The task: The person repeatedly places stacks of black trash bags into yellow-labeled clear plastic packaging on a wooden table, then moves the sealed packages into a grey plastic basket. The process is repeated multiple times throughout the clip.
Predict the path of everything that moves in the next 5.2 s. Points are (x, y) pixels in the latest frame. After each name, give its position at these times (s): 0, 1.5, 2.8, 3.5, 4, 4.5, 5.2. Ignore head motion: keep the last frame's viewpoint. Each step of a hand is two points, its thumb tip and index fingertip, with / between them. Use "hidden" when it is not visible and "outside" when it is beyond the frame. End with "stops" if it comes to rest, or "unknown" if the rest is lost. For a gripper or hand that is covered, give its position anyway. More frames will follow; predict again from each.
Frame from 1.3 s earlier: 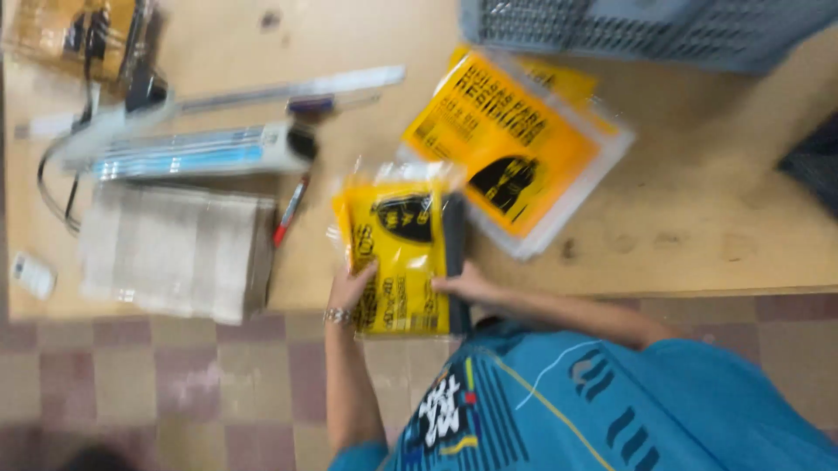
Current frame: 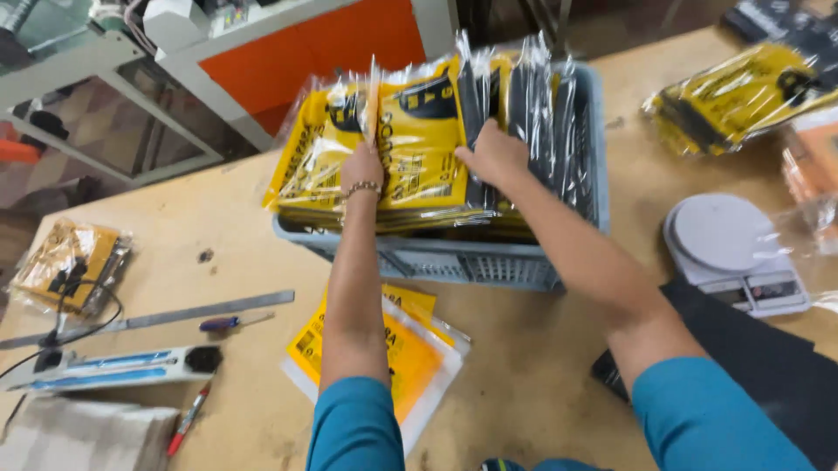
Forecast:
folded stack of black trash bags: hidden (692, 358) (473, 421) (484, 420) (468, 431) (415, 451) (401, 431)
yellow-labeled clear plastic sleeve: (386, 360) (386, 360) (361, 343) (358, 355) (348, 358) (356, 349) (365, 392)
left hand: (376, 150)/(372, 161) (428, 396)/(415, 369) (397, 369)/(398, 360) (401, 376)/(401, 375) (381, 370)/(378, 371) (405, 373)/(402, 370) outside
right hand: (455, 156)/(486, 136) (654, 368)/(655, 366) (505, 412)/(511, 413) (517, 414)/(521, 414) (503, 424)/(506, 427) (421, 419)/(425, 412) (445, 408)/(453, 411)

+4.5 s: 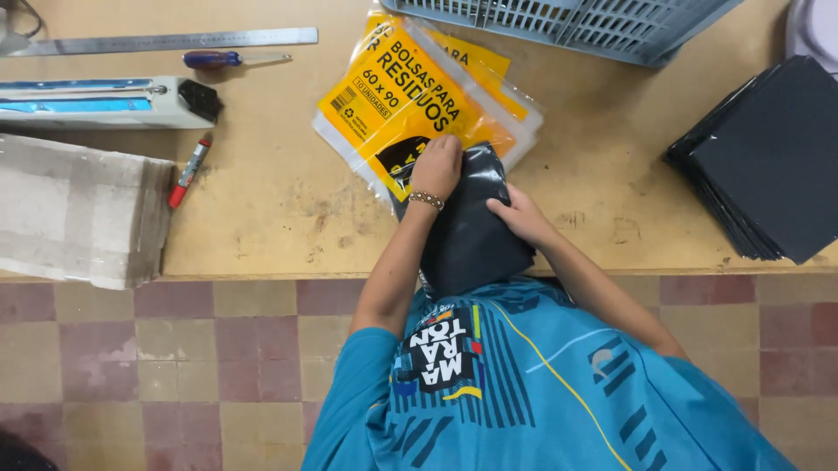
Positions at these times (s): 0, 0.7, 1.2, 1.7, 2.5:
folded stack of black trash bags: (471, 225) (447, 212) hidden hidden hidden
yellow-labeled clear plastic sleeve: (412, 115) (416, 167) (428, 167) (304, 175) (296, 233)
left hand: (461, 153)/(458, 149) (407, 264)/(405, 253) (465, 271)/(417, 211) (280, 219)/(278, 213) (551, 391)/(523, 393)
right hand: (484, 196)/(486, 191) (502, 191)/(507, 196) (468, 193)/(468, 210) (480, 185)/(484, 165) (509, 164)/(518, 147)

